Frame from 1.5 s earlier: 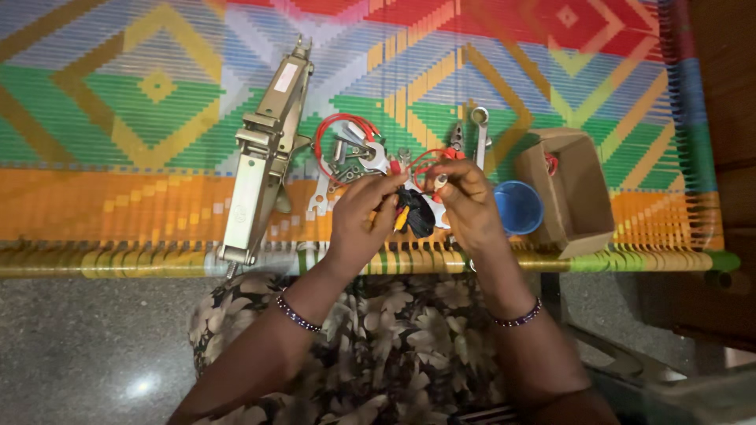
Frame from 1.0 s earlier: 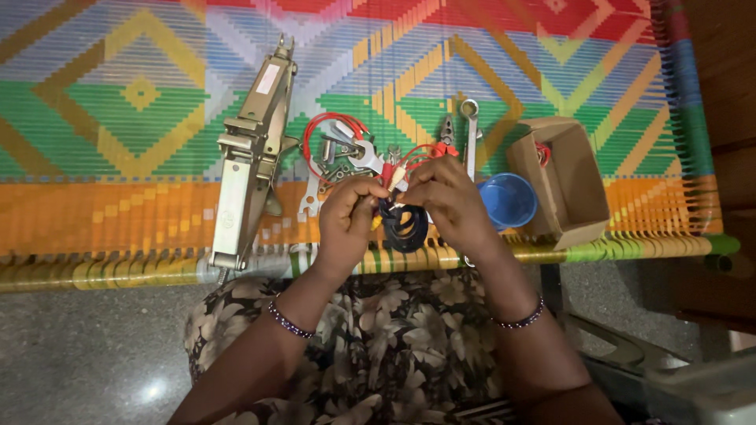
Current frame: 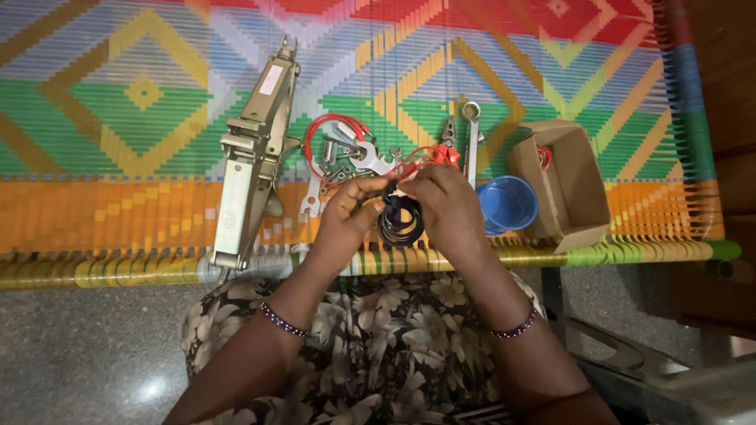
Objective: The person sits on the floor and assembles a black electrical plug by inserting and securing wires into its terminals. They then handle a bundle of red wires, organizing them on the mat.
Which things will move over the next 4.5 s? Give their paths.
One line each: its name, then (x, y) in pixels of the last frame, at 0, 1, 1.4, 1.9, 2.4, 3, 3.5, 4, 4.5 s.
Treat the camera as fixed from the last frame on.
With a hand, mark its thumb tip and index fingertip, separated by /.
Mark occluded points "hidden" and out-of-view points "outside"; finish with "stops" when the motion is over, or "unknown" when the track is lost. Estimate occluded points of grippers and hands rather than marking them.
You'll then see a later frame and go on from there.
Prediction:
coiled black RCA cable with red, yellow and white plugs: (399, 215) (391, 218) (395, 227) (385, 224) (378, 212) (382, 214) (377, 205) (386, 211) (376, 209)
left hand: (381, 204)/(384, 185) (379, 196)/(378, 188) (381, 206)/(386, 193) (373, 204)/(377, 190) (370, 197)/(359, 176) (380, 203)/(377, 189) (374, 203)/(372, 184) (376, 204)/(376, 184) (382, 204)/(367, 182)
right hand: (414, 191)/(405, 183) (407, 207)/(397, 192) (408, 198)/(403, 192) (394, 200)/(394, 194) (393, 195)/(391, 189) (400, 204)/(393, 197) (393, 199)/(390, 197) (412, 192)/(413, 167) (391, 215)/(381, 189)

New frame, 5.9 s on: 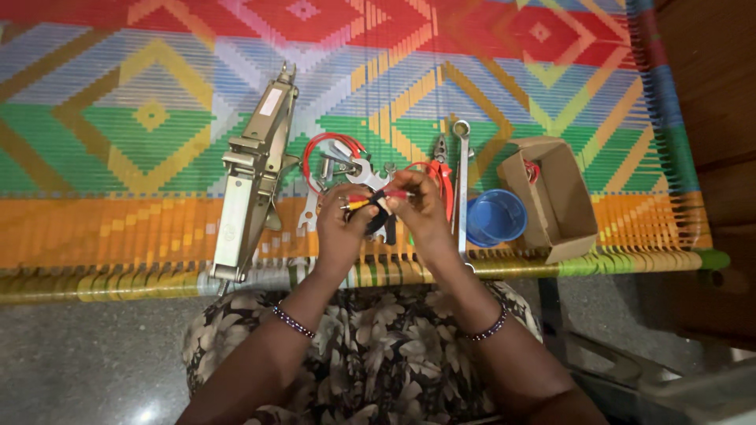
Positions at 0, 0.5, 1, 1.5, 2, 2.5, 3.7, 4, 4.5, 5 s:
coiled black RCA cable with red, yellow and white plugs: (376, 214) (374, 215) (372, 222) (378, 228) (381, 235) (382, 244) (365, 220) (366, 215) (361, 220) (362, 223)
left hand: (374, 210)/(366, 198) (373, 207)/(366, 194) (371, 210)/(368, 196) (373, 212)/(379, 198) (379, 218)/(383, 203) (385, 227)/(371, 175) (346, 197)/(350, 162) (350, 196)/(346, 161) (345, 193)/(340, 165) (343, 193)/(328, 172)
right hand: (391, 201)/(399, 176) (391, 209)/(391, 198) (388, 213)/(382, 206) (374, 220)/(385, 192) (382, 223)/(388, 182) (399, 215)/(394, 209) (351, 251)/(382, 229) (365, 235)/(379, 225) (379, 240)/(382, 236) (399, 205)/(392, 204)

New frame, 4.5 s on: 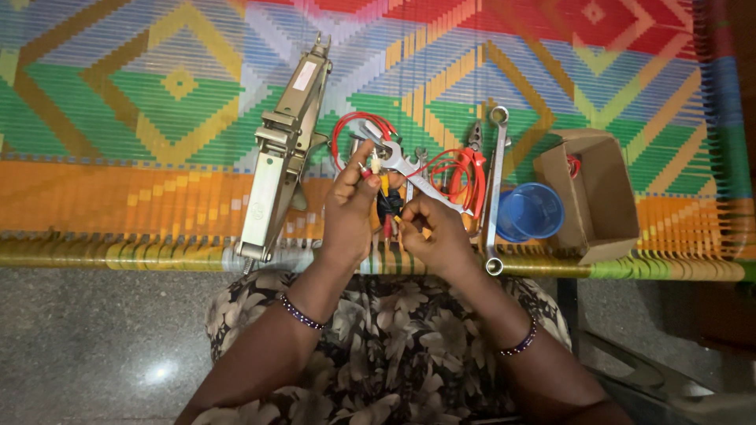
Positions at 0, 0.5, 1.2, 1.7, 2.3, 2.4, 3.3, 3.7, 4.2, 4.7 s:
coiled black RCA cable with red, yellow and white plugs: (389, 204) (389, 208) (402, 215) (421, 212) (438, 218) (440, 216) (430, 201) (433, 213) (443, 207) (433, 210)
left hand: (376, 175)/(371, 145) (372, 175)/(357, 152) (370, 185)/(359, 179) (398, 198)/(417, 178) (420, 217)/(431, 190) (420, 215)/(430, 191) (421, 211)/(411, 193) (428, 212)/(425, 188) (438, 222)/(445, 182) (412, 215)/(429, 194)
right hand: (406, 226)/(409, 222) (428, 192)/(420, 190) (409, 212)/(416, 184) (434, 179)/(428, 181) (446, 171)/(446, 171) (450, 167)/(448, 170) (459, 166)/(440, 162) (429, 176)/(425, 181) (441, 165)/(434, 178) (444, 178)/(435, 186)

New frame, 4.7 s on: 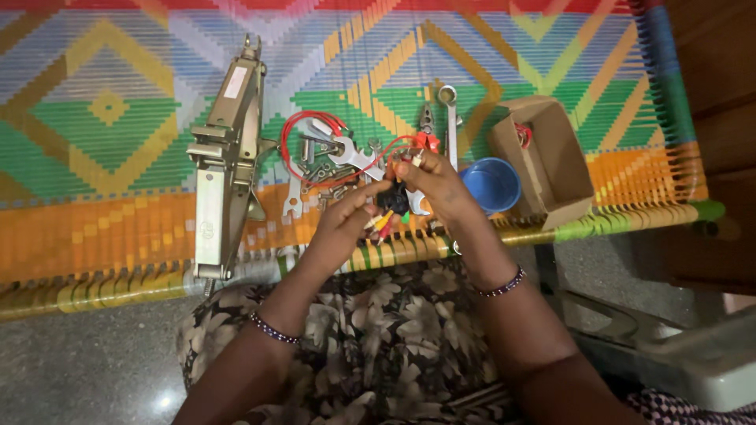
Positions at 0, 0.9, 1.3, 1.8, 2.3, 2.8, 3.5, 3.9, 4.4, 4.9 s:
coiled black RCA cable with red, yellow and white plugs: (393, 201) (393, 207) (388, 206) (364, 170) (357, 168) (362, 183) (361, 190) (361, 193) (369, 204) (374, 208)
left hand: (373, 209)/(388, 185) (376, 213)/(387, 194) (367, 207)/(383, 190) (354, 188)/(360, 181) (355, 189)/(355, 175) (356, 196)/(350, 178) (363, 196)/(354, 187) (369, 202)/(359, 191) (363, 194)/(347, 198) (363, 194)/(352, 191)
right hand: (399, 167)/(393, 176) (396, 168)/(387, 179) (402, 163)/(387, 183) (389, 180)/(391, 181) (371, 197)/(382, 185) (386, 183)/(387, 179) (389, 182)/(389, 177) (382, 185)/(386, 179) (393, 177)/(385, 175) (379, 197)/(381, 190)

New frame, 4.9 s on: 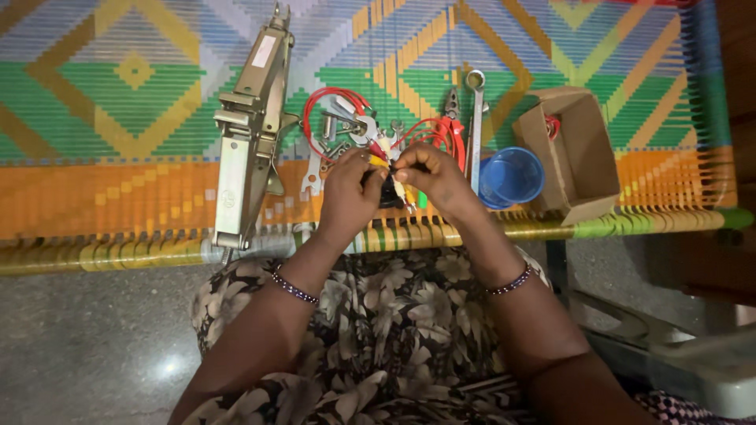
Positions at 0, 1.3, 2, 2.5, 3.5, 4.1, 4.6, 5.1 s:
coiled black RCA cable with red, yellow and white plugs: (391, 187) (380, 193) (390, 207) (380, 208) (385, 194) (383, 193) (380, 193) (375, 186)
left hand: (382, 172)/(370, 167) (378, 173)/(380, 166) (382, 178)/(385, 177) (379, 181)/(373, 175) (374, 178)/(366, 159) (376, 177)/(371, 158) (376, 185)/(377, 166) (368, 184)/(374, 162)
right hand: (397, 176)/(399, 169) (393, 195)/(395, 165) (391, 201)/(393, 176) (400, 189)/(396, 181) (396, 170)/(399, 162) (397, 169)/(397, 163) (395, 174)/(399, 173) (395, 167)/(406, 170)

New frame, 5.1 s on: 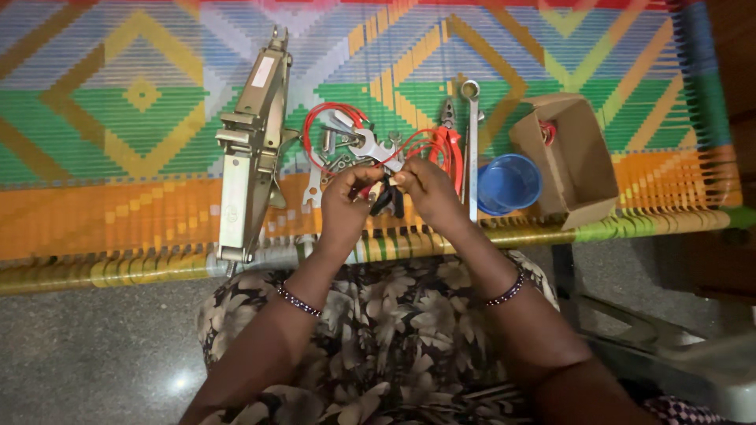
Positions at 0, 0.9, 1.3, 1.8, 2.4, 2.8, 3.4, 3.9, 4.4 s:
coiled black RCA cable with red, yellow and white plugs: (379, 196) (384, 209) (392, 212) (387, 198) (389, 194) (383, 201) (391, 204) (386, 201) (383, 194)
left hand: (372, 194)/(377, 173) (365, 203)/(371, 186) (379, 191)/(378, 178) (380, 184)/(378, 184) (377, 186)/(375, 170) (371, 184)/(367, 174) (362, 184)/(362, 180) (371, 185)/(367, 178) (369, 176)/(372, 166)
right hand: (398, 177)/(409, 180) (388, 184)/(393, 182) (385, 176)/(384, 173) (393, 189)/(392, 174) (394, 189)/(389, 162) (382, 191)/(388, 137) (397, 181)/(398, 175) (391, 176)/(388, 175) (385, 176)/(384, 172)

